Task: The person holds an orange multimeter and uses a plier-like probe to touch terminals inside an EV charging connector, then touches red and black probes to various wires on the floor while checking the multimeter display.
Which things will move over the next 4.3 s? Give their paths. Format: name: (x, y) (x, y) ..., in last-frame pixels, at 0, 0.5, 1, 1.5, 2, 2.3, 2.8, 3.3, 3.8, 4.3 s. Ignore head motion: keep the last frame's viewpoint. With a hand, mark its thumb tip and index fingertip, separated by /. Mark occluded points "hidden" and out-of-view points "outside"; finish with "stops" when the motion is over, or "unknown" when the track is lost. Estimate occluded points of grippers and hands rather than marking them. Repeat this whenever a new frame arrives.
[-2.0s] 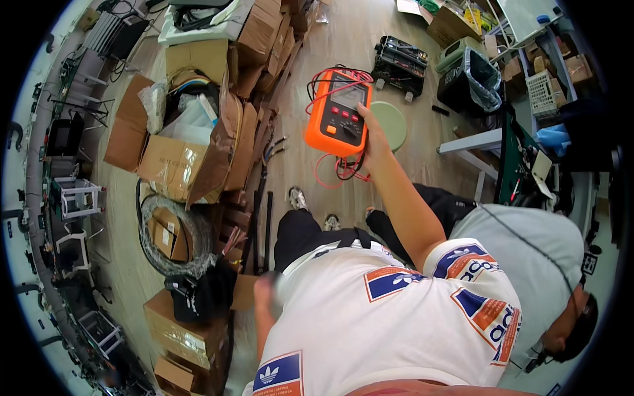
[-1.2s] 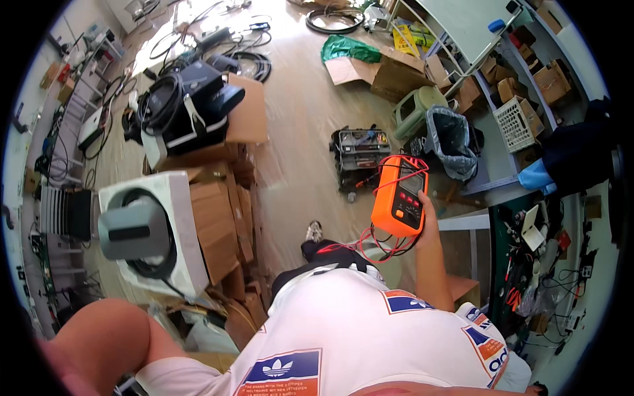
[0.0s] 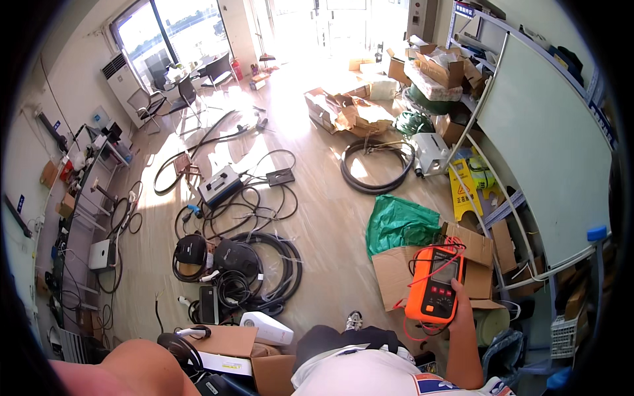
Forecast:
orange multimeter: (435, 285) (376, 135) (332, 75) (282, 54) (245, 58) (228, 61) (221, 63) (221, 69) (207, 76) (218, 100)
red test lead with clip: (404, 305) (352, 157) (310, 96) (286, 61) (233, 73) (226, 68) (214, 70) (214, 77) (206, 89) (210, 106)
black test lead with plier-like clip: (429, 329) (377, 163) (334, 86) (284, 62) (252, 60) (233, 62) (219, 65) (212, 74) (215, 73) (225, 98)
left hand: (215, 357)/(203, 323) (238, 62)/(242, 50) (241, 151)/(237, 154) (266, 146)/(267, 150) (231, 116)/(231, 120) (235, 120)/(238, 122) (171, 112)/(172, 115) (165, 115)/(166, 118) (166, 112)/(165, 115) (184, 109)/(185, 112)
right hand: (455, 282)/(441, 277) (389, 123)/(385, 129) (337, 67)/(336, 72) (286, 47)/(285, 50) (248, 53)/(248, 57) (229, 56)/(229, 60) (223, 58)/(223, 61) (223, 65)/(223, 67) (206, 70)/(209, 73) (219, 96)/(221, 99)

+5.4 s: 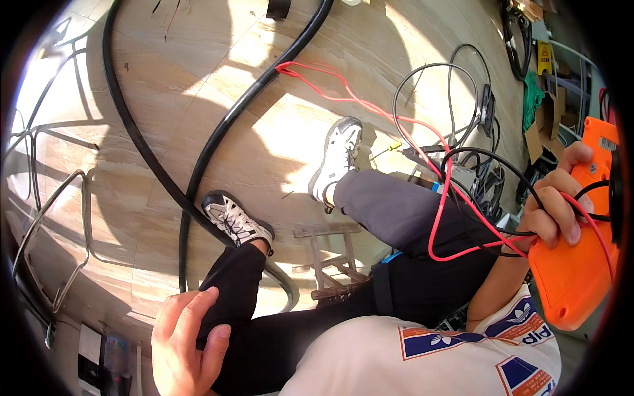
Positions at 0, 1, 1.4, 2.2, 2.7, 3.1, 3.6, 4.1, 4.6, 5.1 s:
orange multimeter: (580, 233) (550, 293) (525, 294) (547, 150) (434, 88) (331, 102) (285, 177) (257, 172) (247, 177) (263, 183)
red test lead with clip: (381, 111) (459, 330) (454, 317) (485, 228) (468, 63) (384, 111) (376, 76) (359, 93) (352, 96) (351, 100)
black test lead with plier-like clip: (475, 168) (475, 312) (453, 313) (482, 244) (413, 165) (392, 122) (354, 97) (333, 88) (328, 89) (327, 91)
left hand: (221, 319)/(211, 299) outside (205, 385)/(201, 377) (123, 194)/(114, 178) (393, 124)/(385, 99) (299, 133)/(317, 111) (268, 190)/(269, 166) (252, 187)/(244, 162) (241, 193)/(230, 170) (273, 144)/(270, 130)
right hand: (588, 186)/(584, 143) (580, 279)/(584, 272) (581, 262)/(575, 271) (580, 199)/(575, 175) (477, 101)/(446, 88) (407, 97)/(388, 68) (432, 34)/(420, 36) (419, 91)/(419, 87) (400, 108)/(396, 98) (407, 121)/(402, 115)

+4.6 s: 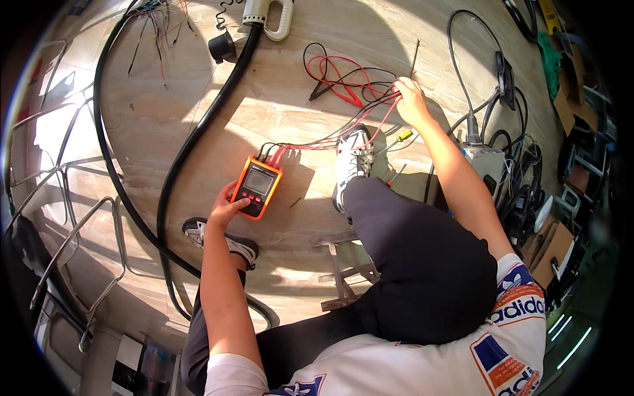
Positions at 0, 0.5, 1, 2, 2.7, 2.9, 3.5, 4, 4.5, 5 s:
orange multimeter: (256, 187) (276, 185) stops
red test lead with clip: (347, 92) (346, 96) (347, 98) (378, 80) (454, 55) (455, 68) (431, 58) (347, 63) (371, 73) (388, 86)
black test lead with plier-like clip: (321, 89) (318, 92) (315, 92) (356, 84) (390, 70) (394, 87) (448, 73) (370, 67) (369, 64) (349, 108)
left hand: (249, 202)/(240, 181) (275, 152)/(272, 140) (277, 135)/(276, 124) (272, 112)/(269, 132) (245, 124)/(251, 127) (237, 131)/(247, 131) (372, 101)/(352, 70) (377, 68)/(378, 86) (271, 66)/(292, 63) (297, 108)/(301, 122)
right hand: (401, 95)/(393, 85) (410, 108)/(403, 102) (351, 116)/(345, 91) (434, 54)/(435, 51) (509, 48)/(513, 53) (512, 69)/(517, 75) (455, 41)/(451, 38) (359, 99)/(355, 73) (371, 85)/(372, 68) (380, 91)/(374, 88)

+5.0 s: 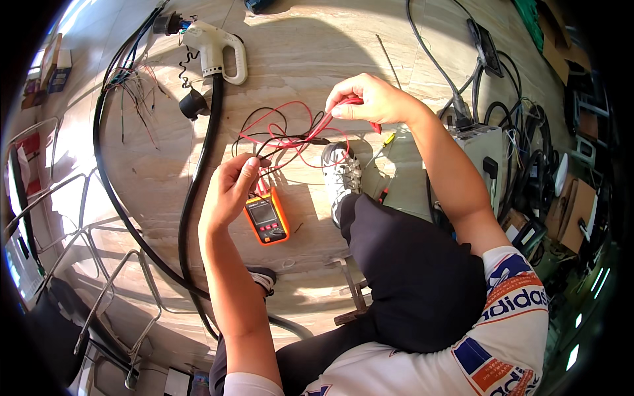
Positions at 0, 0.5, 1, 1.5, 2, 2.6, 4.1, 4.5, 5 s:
red test lead with clip: (342, 106) (327, 120) (323, 133) (300, 156) (294, 153) (282, 163) (313, 149) (350, 127) (361, 102)
black test lead with plier-like clip: (307, 142) (306, 127) (297, 144) (290, 144) (292, 144) (291, 137) (305, 91) (307, 94) (258, 89)
left hand: (256, 158)/(268, 166) (275, 165)/(276, 165) (287, 158)/(287, 158) (278, 151)/(285, 151) (273, 152)/(274, 157) (228, 162)/(237, 161) (287, 149)/(288, 141) (268, 119)/(275, 127) (103, 175)/(118, 126)
right hand: (334, 115)/(329, 112) (339, 110)/(326, 113) (340, 122)/(332, 124) (321, 143)/(313, 137) (309, 151)/(302, 143) (329, 138)/(328, 135) (322, 85)/(319, 79) (365, 125)/(357, 135) (401, 99)/(391, 106)

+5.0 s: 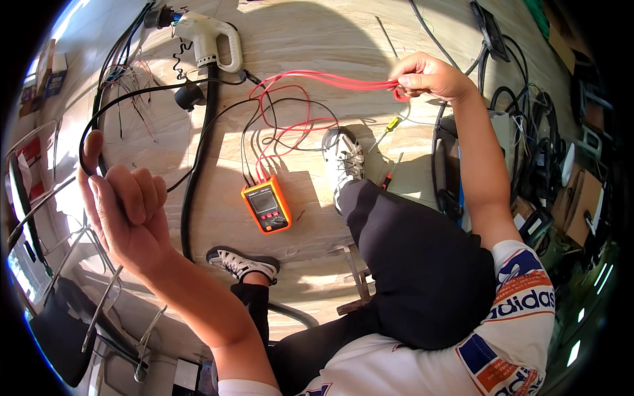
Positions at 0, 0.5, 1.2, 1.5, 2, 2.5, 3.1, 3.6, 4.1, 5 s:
red test lead with clip: (357, 85) (326, 162) (330, 76) (324, 102) (67, 233) (67, 114) (351, 61) (315, 89) stops
black test lead with plier-like clip: (243, 77) (271, 107) (349, 33) (355, 102) (355, 64) (367, 67) (286, 198) (260, 148) (156, 194) (131, 376)
white EV charging connector with black cable: (207, 37) (207, 37) (207, 37) (207, 37) (207, 37) (207, 37) (207, 37) (207, 37) (207, 37) (255, 38)
left hand: (91, 179)/(104, 129) (215, 147)/(226, 107) (308, 174)/(302, 153) (341, 165)/(342, 147) (35, 279)/(40, 271) (32, 137)/(43, 122) (346, 86)/(347, 73) (254, 156)/(273, 172) (172, 193)/(180, 181) (139, 383)/(133, 365)
right hand: (399, 81)/(390, 89) (370, 143)/(335, 150) (365, 39)/(353, 71) (353, 58)/(347, 99) (412, 51)/(379, 78) (467, 150)/(427, 153) (337, 252)/(358, 234) (302, 236)/(317, 222) (262, 204)/(270, 190) (287, 96)/(281, 83)

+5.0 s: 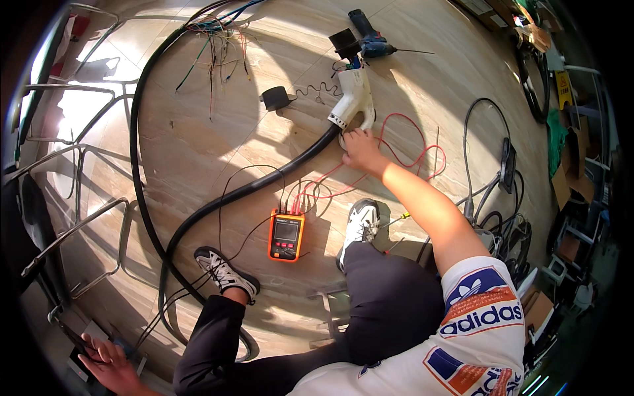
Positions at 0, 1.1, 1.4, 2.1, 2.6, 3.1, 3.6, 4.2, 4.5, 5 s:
black test lead with plier-like clip: (75, 339) (82, 318) (107, 341) outside outside outside outside outside outside outside
white EV charging connector with black cable: (354, 94) (370, 114) (354, 136) (360, 313) (414, 324) (412, 328) (401, 334) (385, 340) (401, 329) (396, 332)
left hand: (82, 350)/(82, 328) (96, 337)/(102, 317) (118, 363)/(118, 331) outside outside outside outside outside outside outside
right hand: (346, 153)/(347, 141) (372, 119)/(362, 108) (371, 169)/(356, 112) (376, 328)/(364, 291) (401, 315)/(390, 266) (397, 307)/(389, 264) (390, 312)/(382, 273) (385, 318)/(378, 280) (396, 306)/(384, 266) (386, 313)/(378, 275)

